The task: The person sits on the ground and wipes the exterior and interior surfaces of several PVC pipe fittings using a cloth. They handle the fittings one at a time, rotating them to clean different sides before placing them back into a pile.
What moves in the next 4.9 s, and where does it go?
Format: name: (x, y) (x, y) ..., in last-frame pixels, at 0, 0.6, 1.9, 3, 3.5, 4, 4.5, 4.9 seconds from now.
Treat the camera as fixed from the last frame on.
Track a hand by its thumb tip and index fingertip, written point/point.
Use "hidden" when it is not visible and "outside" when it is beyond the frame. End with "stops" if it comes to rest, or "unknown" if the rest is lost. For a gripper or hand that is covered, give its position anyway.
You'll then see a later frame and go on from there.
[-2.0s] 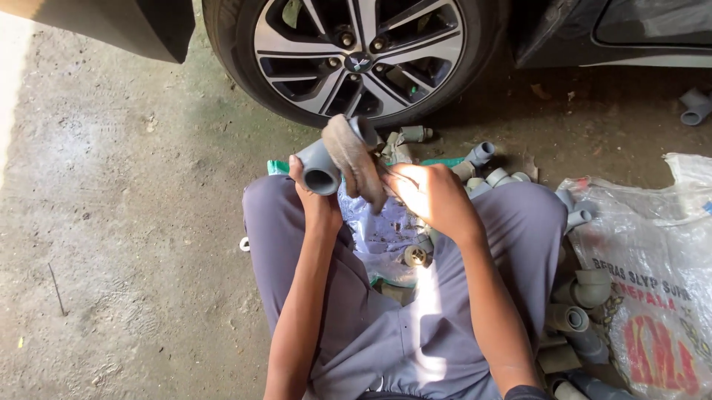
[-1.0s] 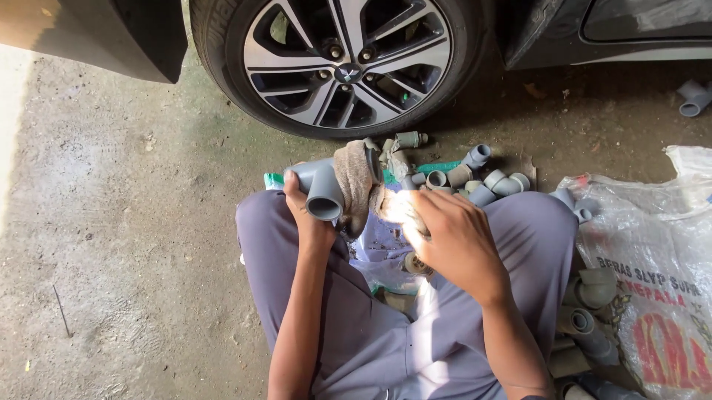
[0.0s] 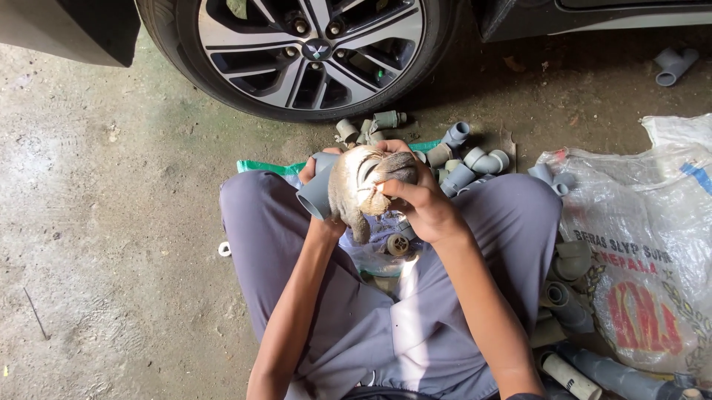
gray PVC tee fitting: (324, 184) (344, 176) (302, 143) (356, 148) (346, 141) (378, 139) (357, 123) (365, 135)
beige wiping cloth: (367, 183) (392, 182) (376, 186) (382, 199) (380, 190) (385, 190) (394, 161) (401, 163)
left hand: (313, 157)/(337, 155) (310, 152)/(327, 143) (259, 149)/(272, 152) (330, 166)/(320, 153) (307, 153)/(310, 147) (336, 151)/(345, 149) (324, 146)/(330, 150) (341, 155)/(329, 154)
right hand: (380, 180)/(380, 149) (400, 184)/(406, 148) (371, 191)/(383, 172) (371, 195)/(379, 194) (373, 202)/(367, 164) (386, 174)/(384, 168) (391, 175)/(405, 156) (399, 169)/(399, 164)

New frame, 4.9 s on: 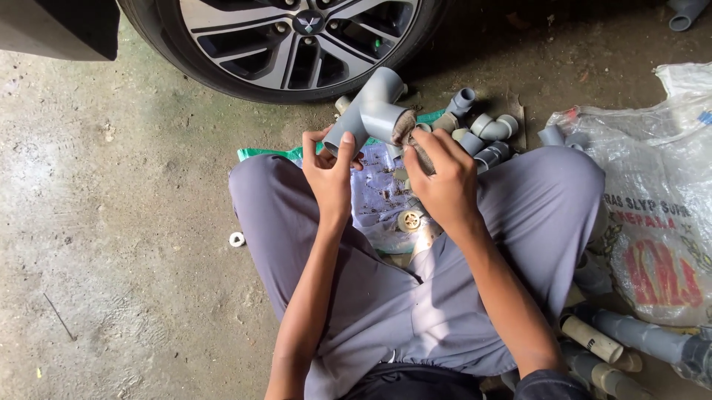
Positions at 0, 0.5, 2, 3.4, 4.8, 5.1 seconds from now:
gray PVC tee fitting: (370, 110) (379, 122) (348, 124) (353, 129) (360, 130) (356, 126)
beige wiping cloth: (412, 136) (410, 178) (383, 169) (423, 103) (395, 127) (381, 131)
left hand: (347, 133)/(334, 134) (376, 157)/(343, 146) (328, 139)/(322, 146) (327, 135)/(343, 147) (341, 138)/(367, 148) (337, 136)/(359, 144)
right hand: (410, 143)/(409, 137) (422, 152)/(418, 160) (390, 150)/(385, 122) (456, 112)/(448, 92) (436, 123)/(442, 106) (435, 142)/(413, 130)

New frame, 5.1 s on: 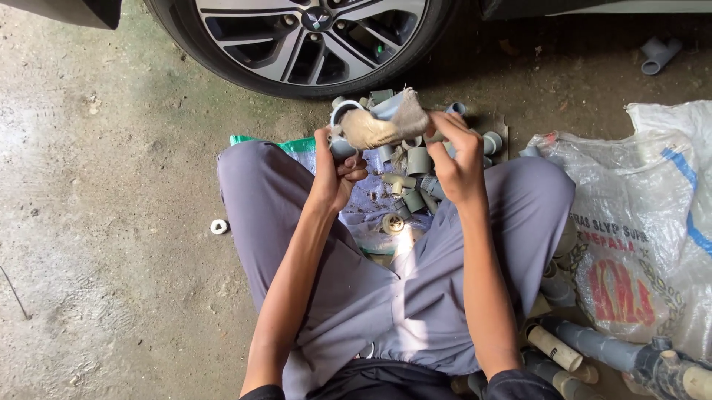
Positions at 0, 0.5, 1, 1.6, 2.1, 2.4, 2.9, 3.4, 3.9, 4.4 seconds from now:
gray PVC tee fitting: (358, 120) (370, 132) (377, 136) (372, 144) (354, 135) (369, 150) (398, 137) (364, 139) (303, 132) (352, 134)
beige wiping cloth: (385, 124) (382, 151) (410, 163) (397, 180) (369, 159) (399, 124) (442, 112) (405, 136) (524, 89) (392, 125)
left hand: (340, 127)/(359, 138) (330, 125)/(338, 137) (337, 131)/(351, 130) (334, 139)/(339, 131) (313, 119)/(324, 134) (340, 127)/(355, 138) (337, 127)/(346, 119) (350, 133)/(355, 121) (296, 120)/(301, 124) (340, 115)/(312, 100)
right hand: (434, 139)/(415, 125) (412, 171)/(401, 119) (452, 142)/(435, 112) (426, 150)/(414, 157) (374, 170)/(375, 156) (406, 139)/(395, 119) (458, 127)/(452, 101) (430, 147)/(432, 159) (610, 128)/(569, 143) (371, 128)/(386, 112)

